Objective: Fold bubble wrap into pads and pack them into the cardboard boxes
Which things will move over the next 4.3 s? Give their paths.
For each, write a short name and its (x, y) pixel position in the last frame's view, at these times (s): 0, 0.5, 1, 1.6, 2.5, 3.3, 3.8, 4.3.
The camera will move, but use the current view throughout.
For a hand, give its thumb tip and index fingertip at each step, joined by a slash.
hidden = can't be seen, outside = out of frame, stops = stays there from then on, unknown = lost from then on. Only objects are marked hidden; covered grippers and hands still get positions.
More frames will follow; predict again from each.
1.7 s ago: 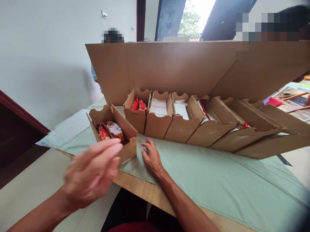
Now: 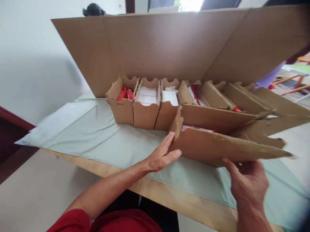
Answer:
cardboard box with assorted snack packets: (225, 139) (198, 134) (198, 134) (204, 139) (251, 152) (247, 146) stops
clear bubble wrap sheet: (61, 124) (66, 119) (74, 121) (117, 149) (136, 152) (136, 169) (154, 161) (150, 177)
left hand: (183, 154)/(176, 134) (77, 123)/(75, 119) (71, 123)/(75, 125) (126, 168)/(135, 159) unknown

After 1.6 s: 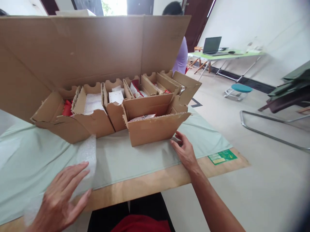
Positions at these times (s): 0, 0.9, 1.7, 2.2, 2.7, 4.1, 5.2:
cardboard box with assorted snack packets: (154, 121) (181, 117) (176, 114) stops
clear bubble wrap sheet: (77, 171) (104, 161) (108, 178) (122, 160) (121, 177) (117, 164) (117, 163)
right hand: (171, 139)/(174, 131) (186, 138)/(191, 131) (107, 151)/(108, 153) (145, 166)/(144, 162) (144, 153)/(145, 152) (129, 166)/(126, 155) (157, 175)/(156, 174)

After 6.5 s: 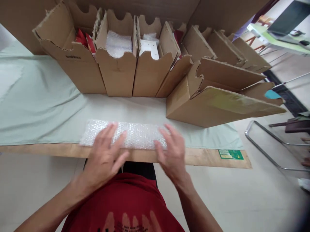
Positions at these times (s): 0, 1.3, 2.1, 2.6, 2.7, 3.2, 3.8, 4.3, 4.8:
clear bubble wrap sheet: (127, 135) (140, 138) (138, 145) (140, 146) (140, 146) (141, 122) (139, 122) (138, 121) (138, 125)
left hand: (123, 148)/(125, 132) (88, 130)/(87, 130) (113, 106)/(118, 100) (140, 149)/(146, 147) (133, 157)/(140, 153) (130, 136)/(128, 119) (126, 138)/(129, 125) (132, 141)/(131, 131) (129, 136)/(130, 130)
right hand: (156, 140)/(157, 129) (192, 131)/(188, 126) (163, 171)/(155, 156) (149, 195)/(137, 181) (157, 196)/(141, 179) (154, 137)/(154, 122) (152, 139)/(155, 123) (147, 147)/(139, 140) (150, 139)/(151, 128)

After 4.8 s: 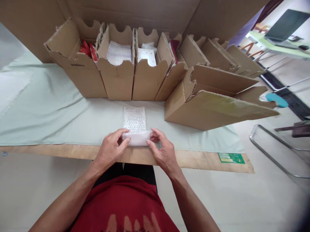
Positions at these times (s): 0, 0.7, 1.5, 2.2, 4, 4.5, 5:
cardboard box with assorted snack packets: (216, 99) (216, 99) (216, 99) (216, 99) hidden (205, 107) (202, 107)
clear bubble wrap sheet: (136, 128) (133, 133) (127, 139) (228, 132) (245, 101) (244, 101) (9, 36)
left hand: (127, 138)/(129, 132) (125, 141)/(128, 133) (123, 139)/(115, 126) (190, 118)/(186, 85) unknown
right hand: (148, 141)/(149, 130) (143, 139)/(138, 131) (139, 142)/(133, 138) (240, 141)/(230, 134) (309, 113)/(302, 100) (224, 103)/(226, 103) (250, 122)/(247, 109)

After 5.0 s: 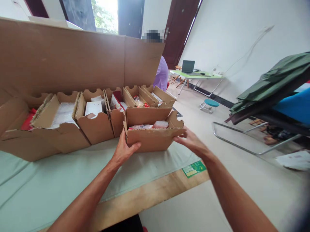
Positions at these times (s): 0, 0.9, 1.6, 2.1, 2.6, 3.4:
cardboard box with assorted snack packets: (153, 130) (97, 168) (76, 167) (30, 156) outside outside
right hand: (174, 138)/(173, 127) (110, 193)/(118, 180) (110, 198)/(113, 171) unknown

